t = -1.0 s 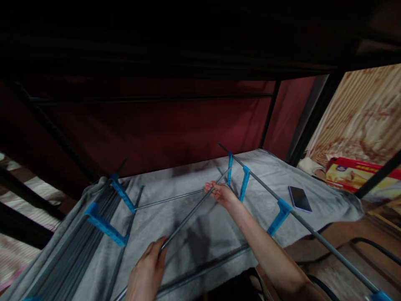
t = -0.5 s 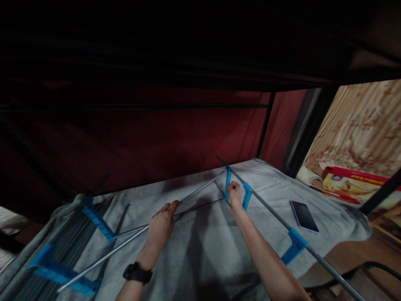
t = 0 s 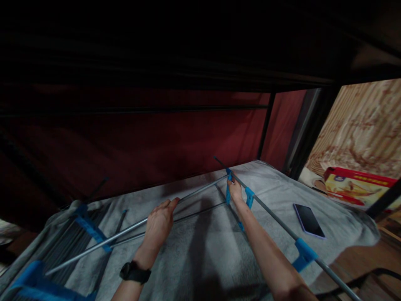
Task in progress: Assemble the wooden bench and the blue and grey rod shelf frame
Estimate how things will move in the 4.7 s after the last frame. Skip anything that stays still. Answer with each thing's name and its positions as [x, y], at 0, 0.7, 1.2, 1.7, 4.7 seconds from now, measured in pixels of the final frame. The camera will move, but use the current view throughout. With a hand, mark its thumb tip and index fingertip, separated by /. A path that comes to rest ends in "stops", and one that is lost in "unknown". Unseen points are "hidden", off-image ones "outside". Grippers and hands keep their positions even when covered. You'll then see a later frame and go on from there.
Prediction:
grey metal rod: [158, 215] [155, 209] [152, 195] [154, 193] [178, 192]
left hand: [167, 212]/[178, 200] [171, 203]/[179, 195] [182, 190]/[186, 185] [183, 189]/[187, 185] [90, 206]/[90, 212]

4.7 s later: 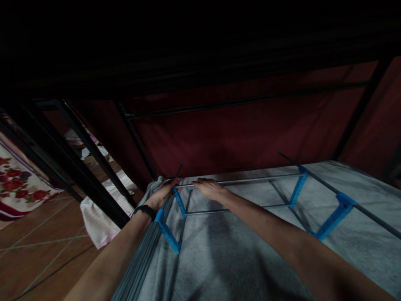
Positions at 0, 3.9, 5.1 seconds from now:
right hand: [200, 188]/[193, 186] outside [322, 290]/[305, 272]

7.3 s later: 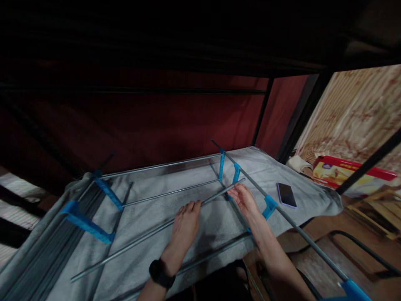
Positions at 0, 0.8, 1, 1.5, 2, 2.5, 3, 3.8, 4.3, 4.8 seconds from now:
grey metal rod: [174, 221] [179, 209] [174, 208] [161, 207] [162, 200] [163, 194] stops
left hand: [194, 212]/[202, 202] [205, 205]/[208, 204] [204, 204]/[211, 203] [194, 195]/[203, 186] [197, 190]/[205, 182] [196, 187]/[205, 179] [197, 185]/[204, 179] [202, 180]/[205, 182] [202, 179]/[206, 180] [206, 182]/[205, 182]
right hand: [235, 187]/[238, 188] [234, 193]/[234, 191] [234, 193]/[235, 191] [240, 186]/[241, 182] [238, 176]/[236, 171] [236, 175]/[236, 168] [235, 174]/[235, 172] [235, 174]/[235, 171] [235, 175]/[235, 174] [235, 175]/[235, 175]

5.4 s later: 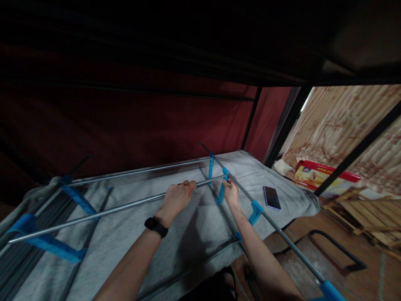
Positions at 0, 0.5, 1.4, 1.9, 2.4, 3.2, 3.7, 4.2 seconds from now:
grey metal rod: [143, 201] [148, 200] [163, 198] [165, 198] [166, 196] [166, 195] stops
right hand: [224, 180]/[223, 179] [223, 181]/[223, 179] [196, 224]/[190, 212] [129, 227]/[110, 220] [92, 226]/[72, 227] [97, 220]/[73, 221] [97, 220]/[75, 220] [100, 215]/[76, 217]

